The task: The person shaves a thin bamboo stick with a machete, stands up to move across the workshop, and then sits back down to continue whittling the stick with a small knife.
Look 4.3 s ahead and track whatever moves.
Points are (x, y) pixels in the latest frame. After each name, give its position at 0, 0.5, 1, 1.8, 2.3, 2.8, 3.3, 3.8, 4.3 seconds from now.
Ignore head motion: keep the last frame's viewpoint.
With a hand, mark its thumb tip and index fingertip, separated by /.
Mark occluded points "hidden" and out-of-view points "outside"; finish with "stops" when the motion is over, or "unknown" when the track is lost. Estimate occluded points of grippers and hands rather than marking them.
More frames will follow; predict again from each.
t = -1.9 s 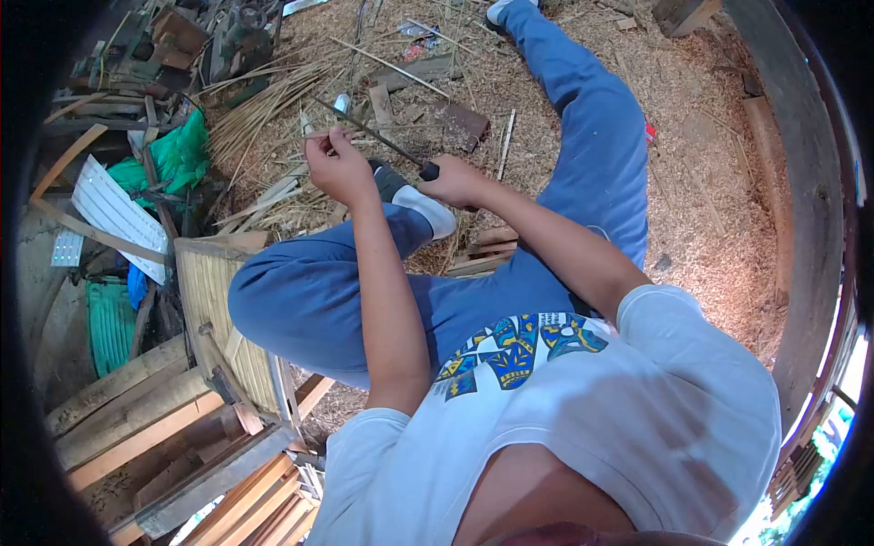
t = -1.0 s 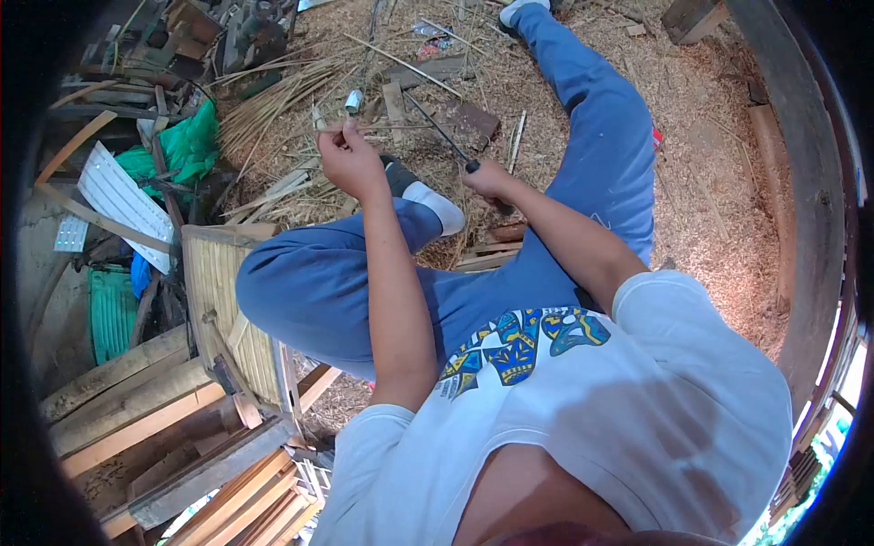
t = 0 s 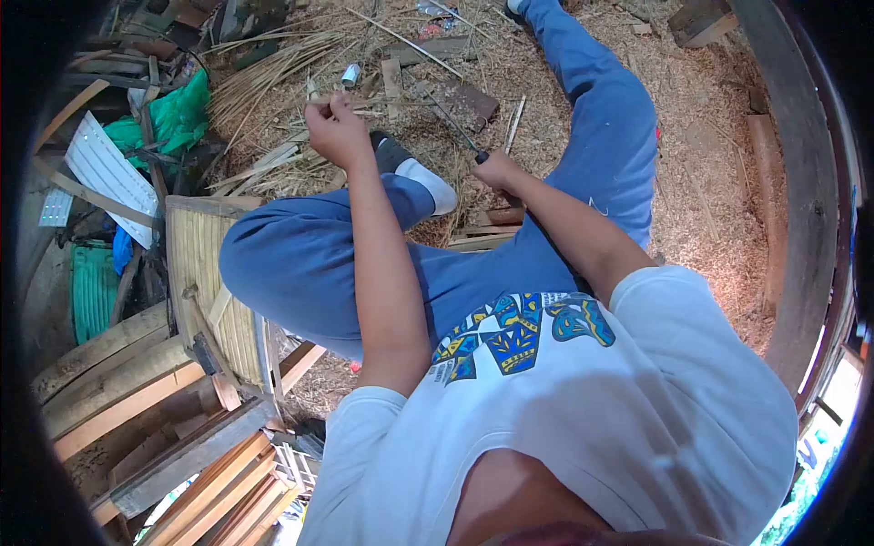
machete with black handle: (459, 131) (473, 133) (471, 131) (431, 127) (416, 121) (424, 127) (443, 124) (469, 134) (465, 138)
left hand: (334, 94)/(332, 104) (337, 95)/(336, 103) (335, 95)/(336, 103) (347, 89)/(346, 92) (348, 92)/(345, 92) (352, 91)/(348, 92) (355, 88)/(350, 92) (346, 92)/(343, 102) (342, 95)/(339, 105)
right hand: (474, 170)/(486, 177) (480, 166)/(489, 173) (482, 169)/(489, 178) (453, 166)/(465, 168) (449, 166)/(462, 167) (445, 168)/(459, 166) (459, 165)/(469, 168) (470, 170)/(481, 179) (462, 173)/(471, 179)

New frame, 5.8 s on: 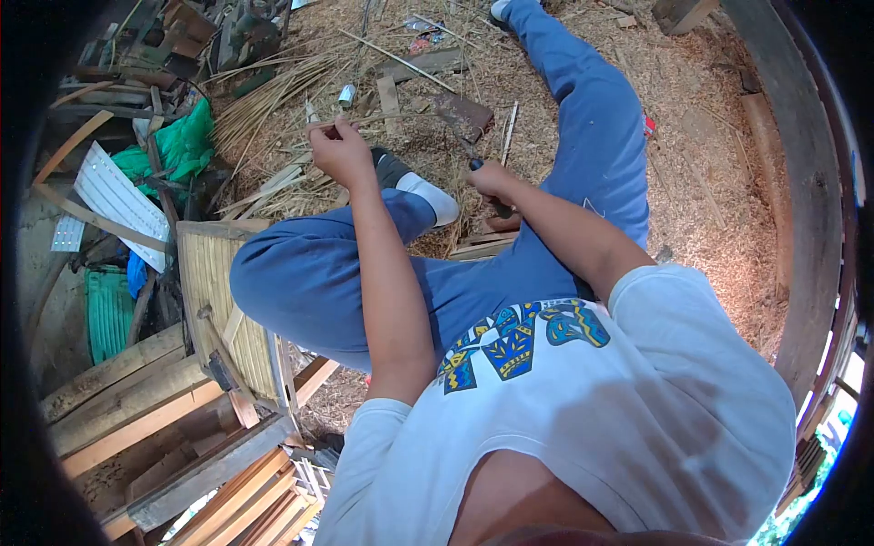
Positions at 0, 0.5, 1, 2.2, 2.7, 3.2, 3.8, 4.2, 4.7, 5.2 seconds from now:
machete with black handle: (460, 138) (463, 141) (435, 138) (466, 131) (464, 136) (463, 134) (462, 132) (445, 129) (462, 122) (462, 123)
thin bamboo stick: (361, 119) (367, 118) (358, 131) (354, 130) (356, 128) (355, 129) (355, 119) (341, 117) (347, 123) (345, 130)
left hand: (339, 114)/(336, 124) (349, 113)/(344, 122) (331, 123)/(328, 128) (329, 125)/(327, 130) (329, 124)/(327, 129) (332, 126)/(329, 131) (333, 115)/(334, 119) (323, 117)/(322, 119) (327, 120)/(325, 123) (324, 130)/(323, 133)
right hand: (465, 178)/(479, 184) (476, 180)/(486, 186) (458, 183)/(466, 184) (476, 149)/(487, 166) (476, 150)/(491, 164) (476, 151)/(490, 171) (478, 151)/(494, 173) (456, 141)/(478, 162) (474, 141)/(492, 160) (477, 139)/(490, 165)

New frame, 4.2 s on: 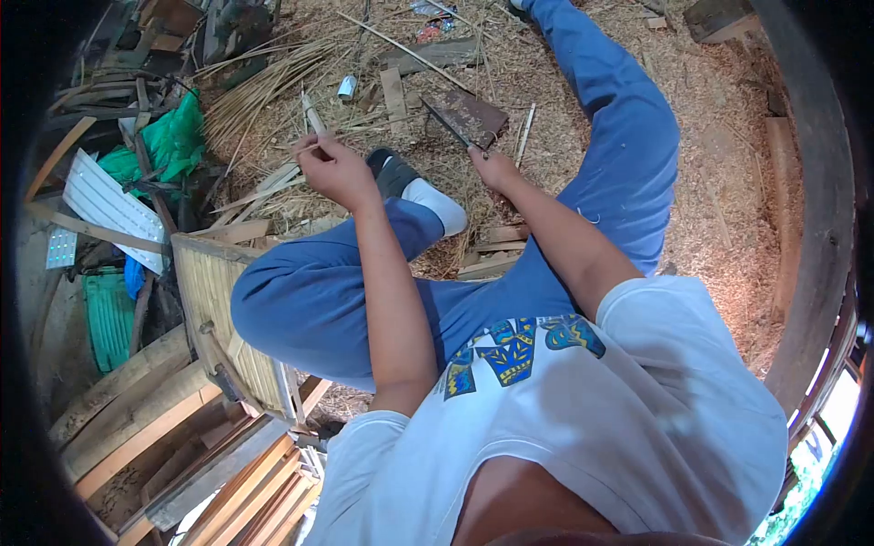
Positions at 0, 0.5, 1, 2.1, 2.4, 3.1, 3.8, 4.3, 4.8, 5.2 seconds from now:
machete with black handle: (455, 132) (475, 129) (474, 129) (477, 132) (474, 122) (475, 134) (471, 123) (471, 131) (407, 125) (470, 128)
thin bamboo stick: (341, 134) (348, 140) (346, 147) (345, 151) (346, 150) (346, 146) (348, 148) (349, 145) (368, 134) (377, 135)
left hand: (320, 135)/(320, 137) (326, 138)/(323, 140) (323, 148)/(321, 150) (321, 150)/(320, 153) (324, 149)/(322, 151) (324, 145)/(322, 148) (327, 146)/(326, 149) (328, 144)/(326, 147) (355, 128)/(355, 132) (363, 127)/(360, 130)
right hand: (466, 148)/(488, 168) (487, 152)/(504, 169) (490, 149)/(501, 173) (488, 155)/(507, 173) (485, 145)/(501, 159) (486, 153)/(499, 176) (485, 145)/(496, 169) (482, 153)/(498, 171) (434, 151)/(450, 165) (478, 146)/(491, 159)

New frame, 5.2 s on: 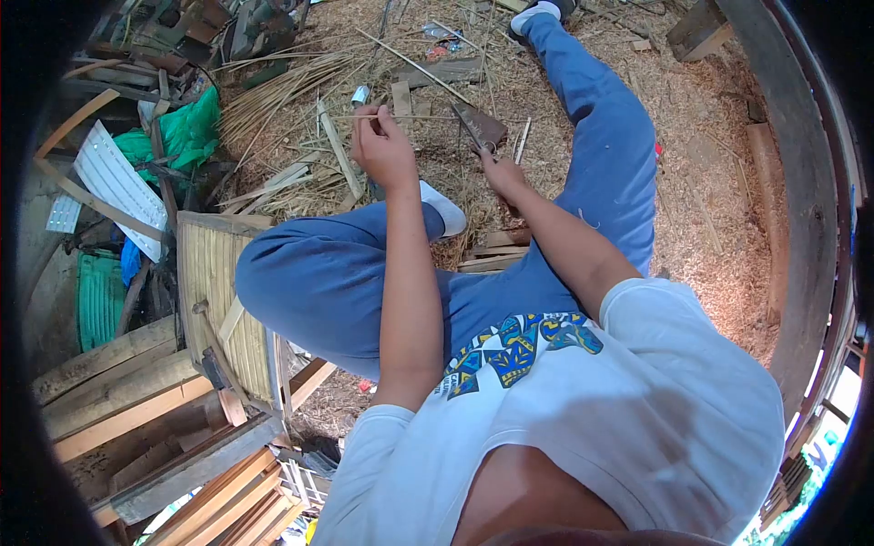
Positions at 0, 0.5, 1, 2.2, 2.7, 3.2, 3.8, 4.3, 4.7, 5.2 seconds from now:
machete with black handle: (472, 135) (452, 127) (410, 106) (406, 112) (444, 127) (474, 137) (467, 133) (460, 126) (430, 117) (434, 115)
left hand: (383, 109)/(380, 113) (389, 109)/(386, 111) (389, 108)/(387, 110) (387, 109)/(385, 110) (382, 118)/(380, 120) (398, 108)/(396, 109) (402, 101)/(400, 103) stops
right hand: (480, 150)/(490, 166) (470, 148)/(482, 167) (438, 130)/(445, 146) (436, 141)/(443, 155) (465, 147)/(478, 165) (484, 153)/(492, 170) (477, 151)/(483, 170) (471, 150)/(476, 175) (456, 143)/(463, 160) (455, 147)/(460, 164)

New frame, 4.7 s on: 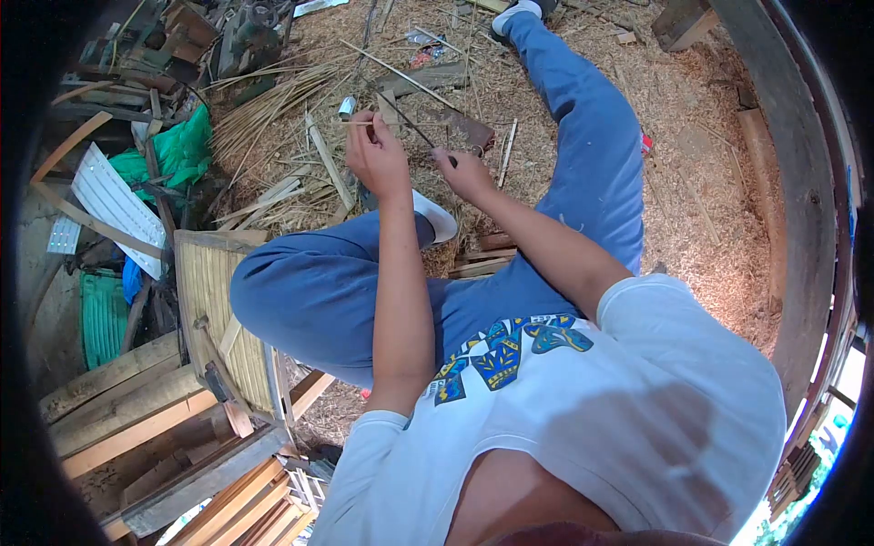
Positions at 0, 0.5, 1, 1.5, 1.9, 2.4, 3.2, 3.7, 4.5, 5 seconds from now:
machete with black handle: (412, 126) (417, 124) (387, 115) (420, 118) (461, 140) (421, 126) (449, 137) (422, 128) (460, 141) (441, 138)
thin bamboo stick: (385, 124) (378, 120) (379, 123) (383, 122) (381, 124) (379, 126) (363, 129) (372, 130) (374, 126) (367, 132)
left hand: (378, 117)/(376, 119) (380, 116)/(377, 115) (375, 117)/(375, 117) (375, 117)/(375, 119) (372, 118)/(373, 119) (370, 120)/(370, 120) (354, 124)/(354, 124) (364, 122)/(362, 124) (364, 121)/(365, 121) (360, 124)/(360, 127)
right hand: (439, 150)/(449, 166) (439, 154)/(446, 170) (415, 146)/(425, 160) (438, 146)/(449, 169) (466, 156)/(476, 177) (437, 149)/(445, 169) (462, 155)/(474, 173) (443, 155)/(454, 169) (473, 156)/(490, 173) (454, 156)/(463, 175)

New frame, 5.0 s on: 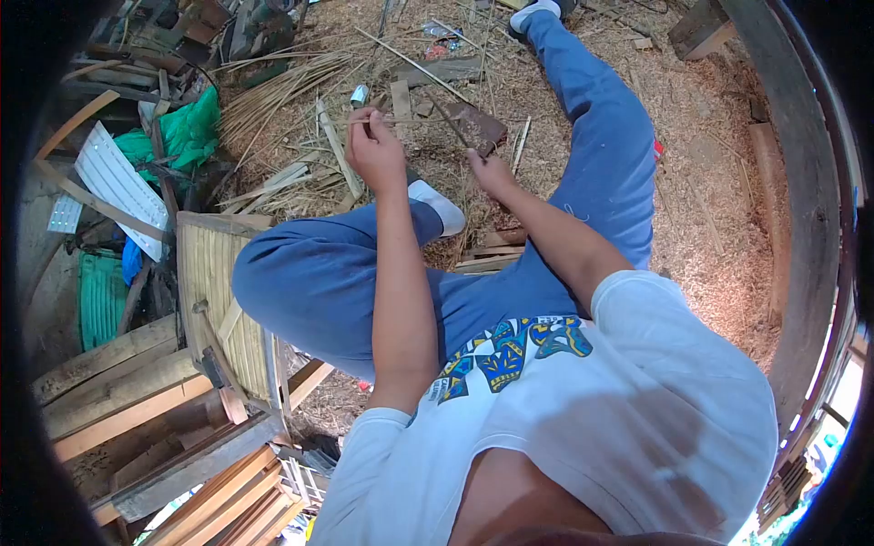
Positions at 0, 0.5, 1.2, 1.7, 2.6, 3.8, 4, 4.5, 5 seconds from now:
machete with black handle: (455, 131) (424, 120) (439, 121) (471, 135) (468, 133) (415, 123) (474, 137) (402, 121) (451, 129)
thin bamboo stick: (382, 120) (388, 115) (390, 115) (381, 115) (401, 110) (387, 117) stops
left hand: (375, 111)/(376, 115) (379, 107)/(380, 110) (382, 107)/(381, 106) (375, 106)/(376, 107) (395, 101)/(393, 100) (377, 109)/(380, 107) stops
right hand: (466, 150)/(475, 169) (443, 145)/(455, 158) (451, 145)/(463, 164) (483, 153)/(504, 172) (475, 150)/(485, 168) (433, 143)/(445, 155) (482, 155)/(495, 171) (428, 147)/(436, 155) (463, 149)/(476, 170)

